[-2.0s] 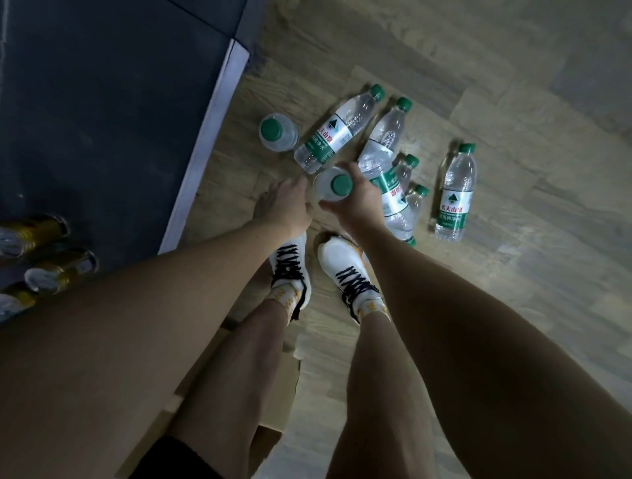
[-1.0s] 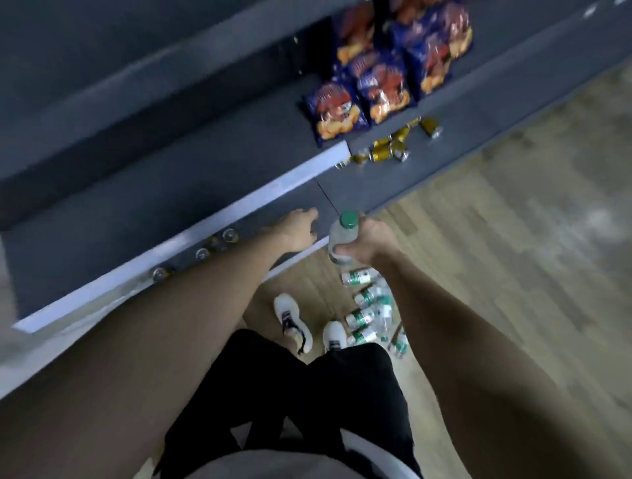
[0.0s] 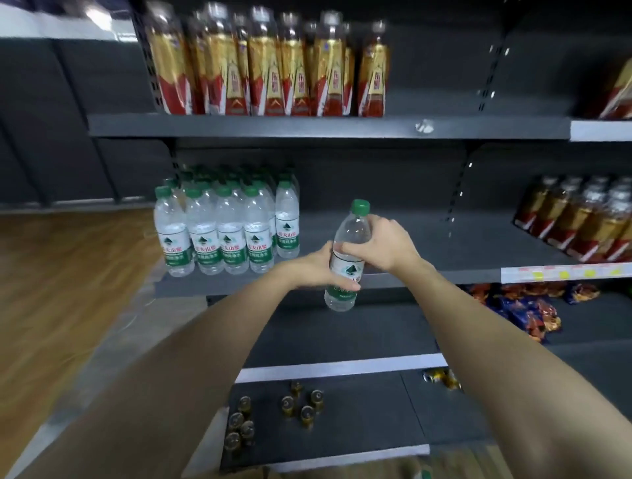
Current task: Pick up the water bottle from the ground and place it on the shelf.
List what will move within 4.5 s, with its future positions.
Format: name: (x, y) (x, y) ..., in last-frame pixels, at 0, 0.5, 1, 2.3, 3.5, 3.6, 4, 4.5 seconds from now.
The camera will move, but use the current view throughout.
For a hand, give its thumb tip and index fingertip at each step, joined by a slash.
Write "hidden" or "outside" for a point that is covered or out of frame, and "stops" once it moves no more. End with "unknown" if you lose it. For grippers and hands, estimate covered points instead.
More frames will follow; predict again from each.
green-capped water bottle: (348, 257) (307, 229) (288, 219) (286, 234) (281, 234) (281, 233) (284, 233) (284, 241)
left hand: (361, 287)/(345, 248) (324, 237)/(308, 220) (306, 214)/(285, 188) (293, 231)/(295, 203) (273, 225)/(291, 199) (278, 225)/(293, 197) (285, 218)/(296, 199) (334, 290)/(334, 279)
right hand: (336, 245)/(353, 237) (300, 216)/(320, 211) (326, 237)/(333, 230) (316, 234)/(316, 223) (305, 235)/(303, 224) (305, 239)/(301, 224) (315, 249)/(317, 237) (356, 308)/(359, 293)

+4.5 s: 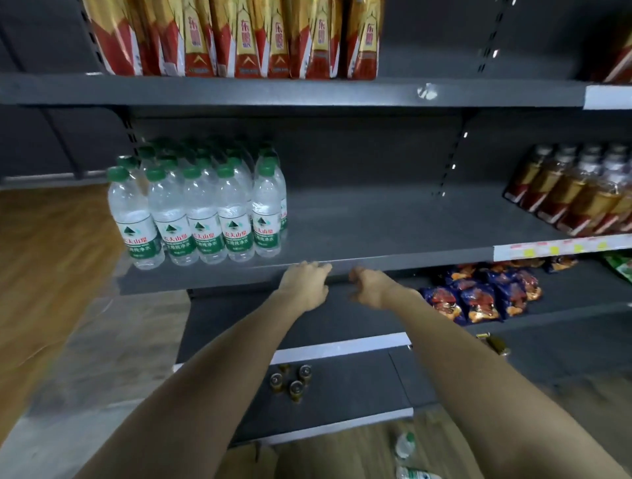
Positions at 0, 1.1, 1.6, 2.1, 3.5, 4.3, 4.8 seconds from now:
green-capped water bottle: (405, 445) (405, 445) (405, 445) (405, 445) (470, 426) (455, 270) (336, 208)
left hand: (325, 282)/(324, 268) (414, 380)/(409, 371) (433, 416)/(432, 413) (405, 428)/(405, 422) (444, 418)/(448, 410) (461, 292)/(453, 263) (359, 213)/(335, 192)
right hand: (349, 299)/(352, 282) (426, 404)/(430, 397) (449, 442)/(457, 445) (417, 444)/(430, 449) (459, 427)/(474, 428) (449, 266)/(453, 261) (366, 214)/(373, 198)

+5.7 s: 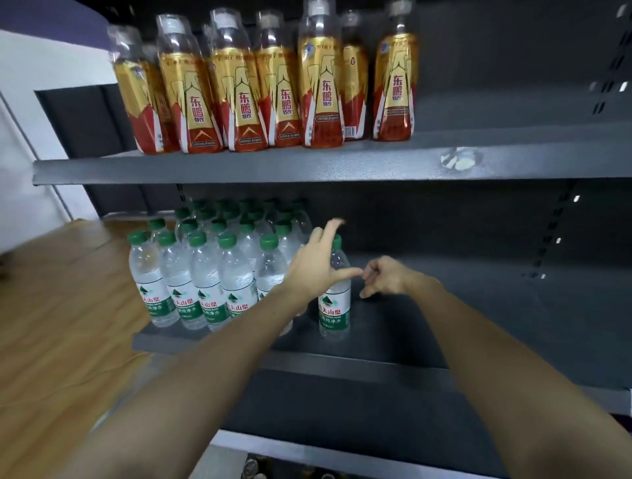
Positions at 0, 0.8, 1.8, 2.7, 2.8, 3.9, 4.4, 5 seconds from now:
green-capped water bottle: (335, 289) (332, 271) (315, 248) (325, 240) stops
left hand: (365, 273)/(343, 226) (344, 273)/(342, 228) (304, 236)/(305, 215) (313, 259)/(318, 248) (318, 272)/(325, 258) outside unknown
right hand: (358, 299)/(365, 284) (353, 300)/(352, 280) (315, 270)/(330, 256) (320, 280)/(333, 275) (330, 292)/(342, 286) unknown

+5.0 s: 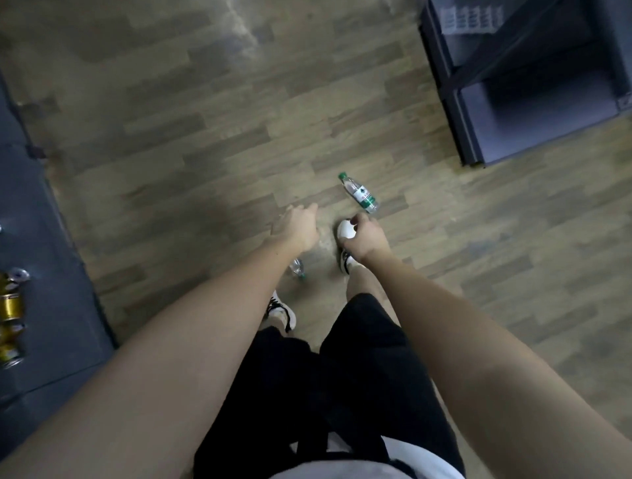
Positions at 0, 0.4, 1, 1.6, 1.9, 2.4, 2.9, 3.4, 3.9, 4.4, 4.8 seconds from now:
green-capped water bottle: (358, 194) (358, 194) (355, 189) (352, 194) (328, 182) (221, 218) outside outside outside hidden hidden
left hand: (318, 225)/(312, 215) (342, 184)/(337, 175) (345, 197)/(342, 193) (337, 199)/(333, 197) (318, 196)/(311, 195) (208, 241)/(198, 240) outside outside unknown
right hand: (342, 239)/(354, 225) (365, 193)/(373, 183) (359, 198)/(365, 187) (348, 197)/(359, 187) (331, 191)/(338, 178) (227, 248)/(231, 216) outside outside outside unknown

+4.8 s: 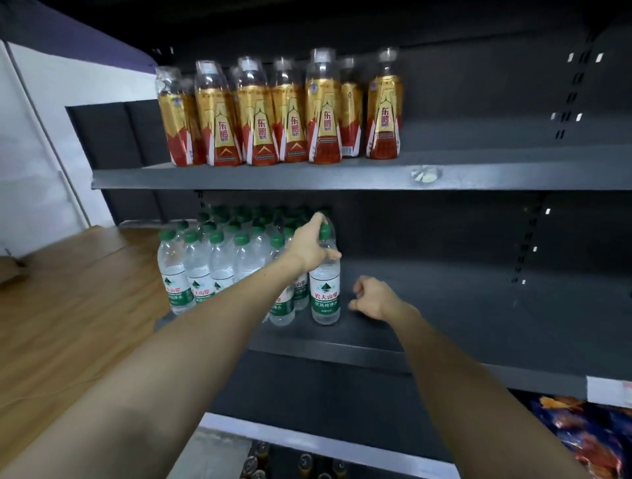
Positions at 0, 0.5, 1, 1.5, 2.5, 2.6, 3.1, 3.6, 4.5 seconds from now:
green-capped water bottle: (324, 275) (321, 263) (321, 263) (318, 261) (318, 252) stops
left hand: (340, 256)/(326, 230) (330, 244)/(324, 219) (326, 256)/(323, 220) (316, 254)/(319, 216) (334, 275)/(338, 254) (336, 281)/(341, 260) (358, 321)/(362, 298) (398, 470)/(407, 452) outside
right hand: (347, 306)/(354, 295) (349, 289)/(353, 280) (345, 284)/(346, 277) (342, 280)/(343, 275) (351, 292)/(352, 286) (355, 294)/(357, 289) (383, 329)/(391, 321) outside outside

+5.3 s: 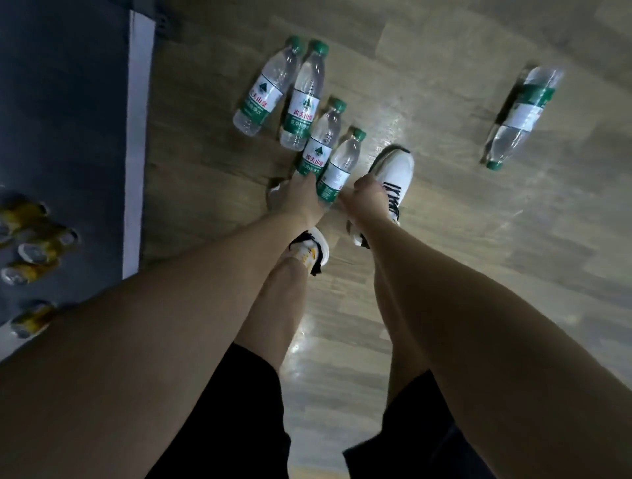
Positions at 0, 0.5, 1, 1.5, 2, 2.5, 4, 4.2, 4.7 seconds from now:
green-capped water bottle: (340, 168) (337, 171) (342, 166) (337, 121) hidden hidden hidden hidden hidden
left hand: (322, 198)/(313, 189) (318, 167)/(315, 161) (315, 169)/(313, 160) (291, 112)/(275, 108) unknown
right hand: (344, 192)/(356, 186) (330, 167)/(354, 170) (330, 159)/(360, 160) (308, 130)/(361, 110) unknown

